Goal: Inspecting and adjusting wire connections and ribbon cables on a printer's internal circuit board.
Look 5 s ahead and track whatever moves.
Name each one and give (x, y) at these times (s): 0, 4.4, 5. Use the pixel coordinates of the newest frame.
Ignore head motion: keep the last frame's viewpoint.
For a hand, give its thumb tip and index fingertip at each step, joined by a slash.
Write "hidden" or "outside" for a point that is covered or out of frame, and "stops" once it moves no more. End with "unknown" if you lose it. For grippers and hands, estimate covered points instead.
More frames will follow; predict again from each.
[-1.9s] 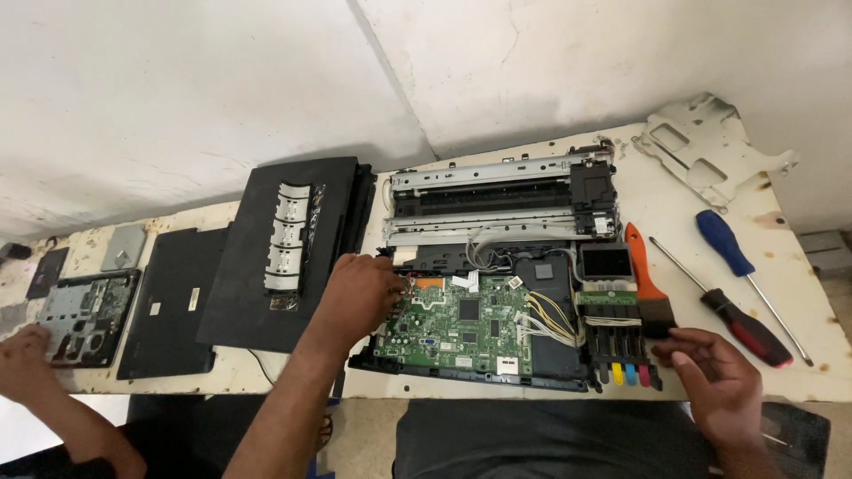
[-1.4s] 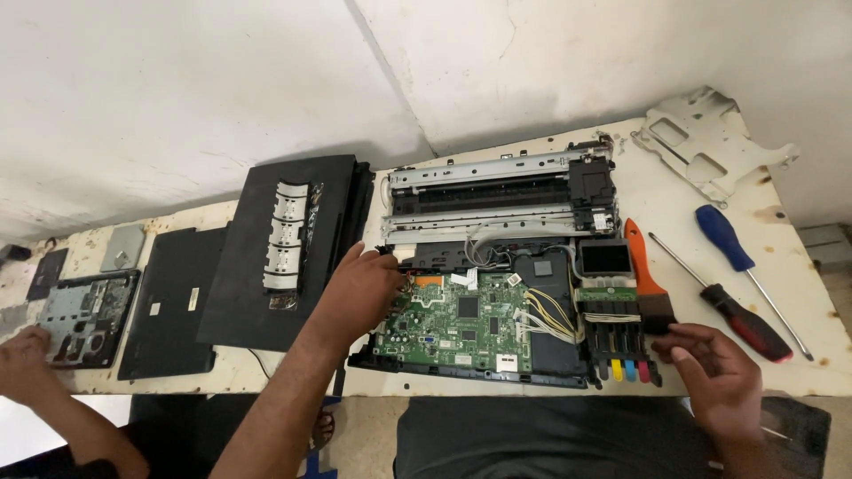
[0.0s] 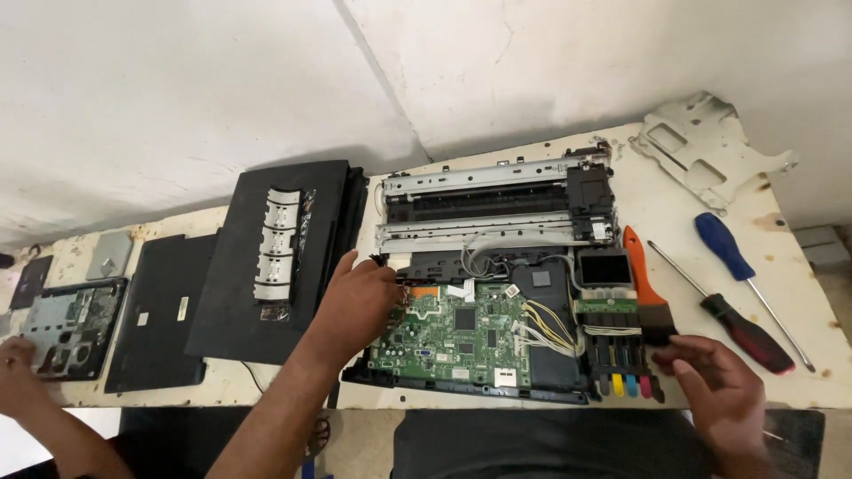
left hand: (382, 303)/(397, 305) (414, 375)/(371, 333) (421, 379)/(375, 334)
right hand: (675, 365)/(671, 341) (752, 394)/(819, 372) (761, 397)/(832, 380)

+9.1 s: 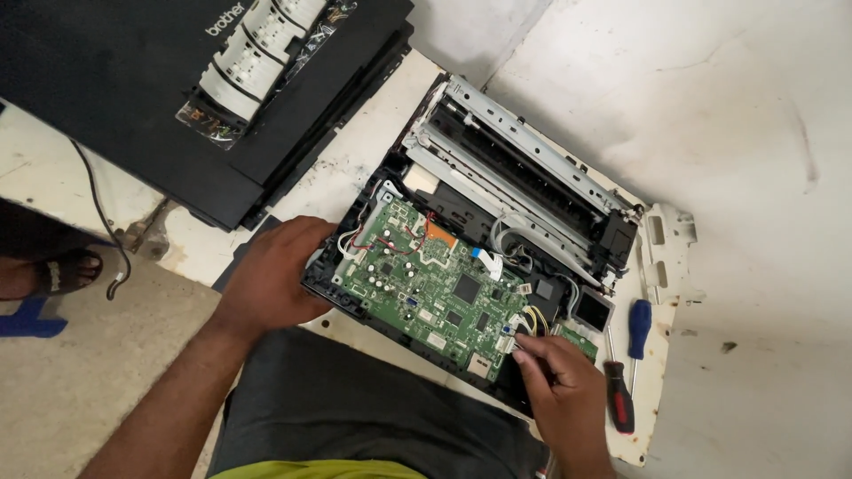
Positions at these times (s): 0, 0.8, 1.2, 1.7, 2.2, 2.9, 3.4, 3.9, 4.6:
right hand: (519, 354)/(517, 334) (512, 353)/(508, 336) (518, 351)/(513, 340) (515, 352)/(511, 337) (511, 351)/(509, 340) (511, 352)/(508, 352) (507, 350)/(509, 360) (511, 355)/(515, 348) (575, 332)/(570, 324)

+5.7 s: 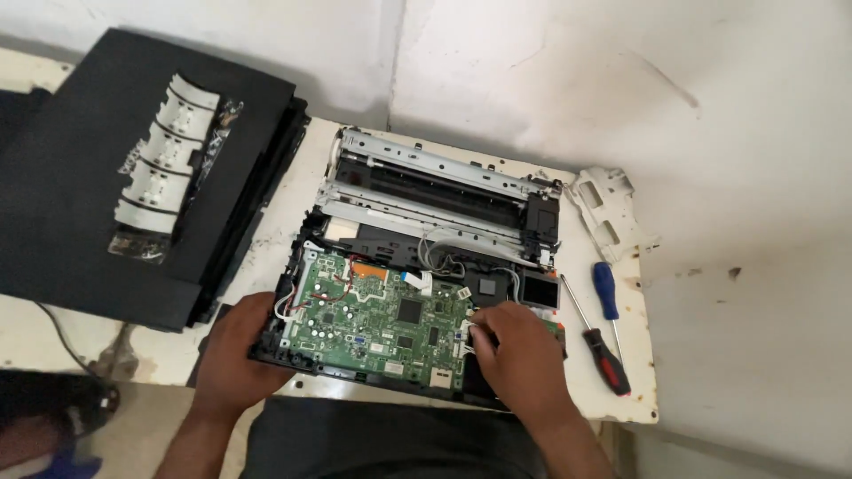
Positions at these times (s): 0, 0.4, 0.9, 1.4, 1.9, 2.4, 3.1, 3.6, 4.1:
right hand: (474, 332)/(475, 325) (477, 339)/(473, 329) (464, 346)/(462, 344) (461, 350)/(461, 345) (460, 348)/(462, 349) (463, 347)/(472, 359) (496, 324)/(496, 318) (479, 331)/(481, 323) (482, 335)/(480, 337)

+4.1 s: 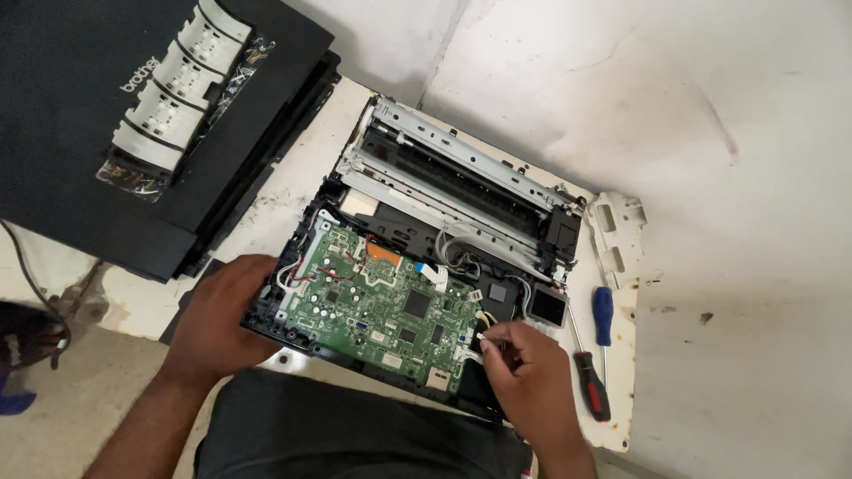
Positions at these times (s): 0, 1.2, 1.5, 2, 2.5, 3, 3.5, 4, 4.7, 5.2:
right hand: (486, 344)/(483, 345) (476, 348)/(473, 344) (476, 347)/(475, 342) (478, 346)/(473, 347) (476, 346)/(475, 351) (500, 329)/(501, 317) (488, 326)/(489, 316) (491, 337)/(487, 331) (479, 336)/(473, 336) (478, 338)/(476, 342)

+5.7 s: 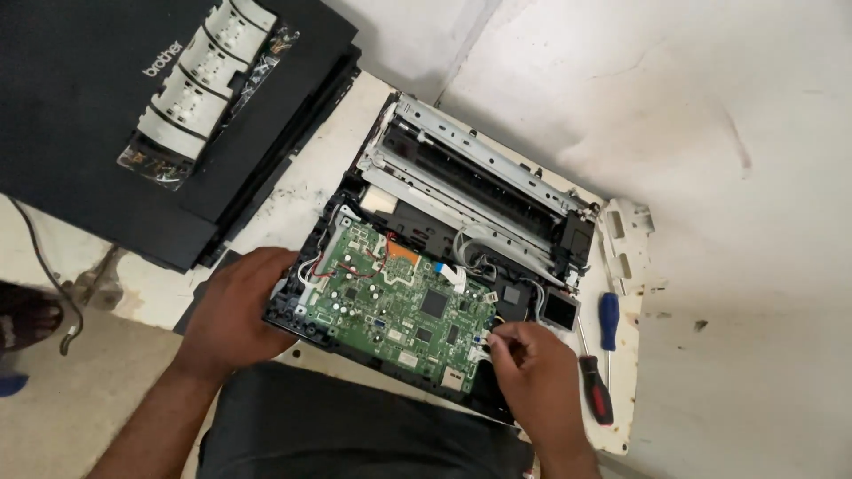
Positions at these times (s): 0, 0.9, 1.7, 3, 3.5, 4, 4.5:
open printer chassis with green circuit board: (457, 277) (457, 277) (456, 274) (458, 273) (448, 260) (450, 271) (460, 290)
yellow and white wire bundle with connectors: (490, 338) (496, 348) (493, 344) (517, 360) stops
left hand: (296, 326)/(303, 258) (298, 326)/(304, 258) (301, 324)/(306, 261) (334, 327)/(329, 264) (329, 319)/(301, 256) (313, 326)/(283, 259) (323, 354)/(287, 296)
right hand: (493, 342)/(490, 342) (514, 327)/(512, 328) (503, 319)/(502, 324) (586, 401)/(614, 391) (604, 409)/(631, 400) (517, 404)/(570, 382) (504, 423)/(558, 394)

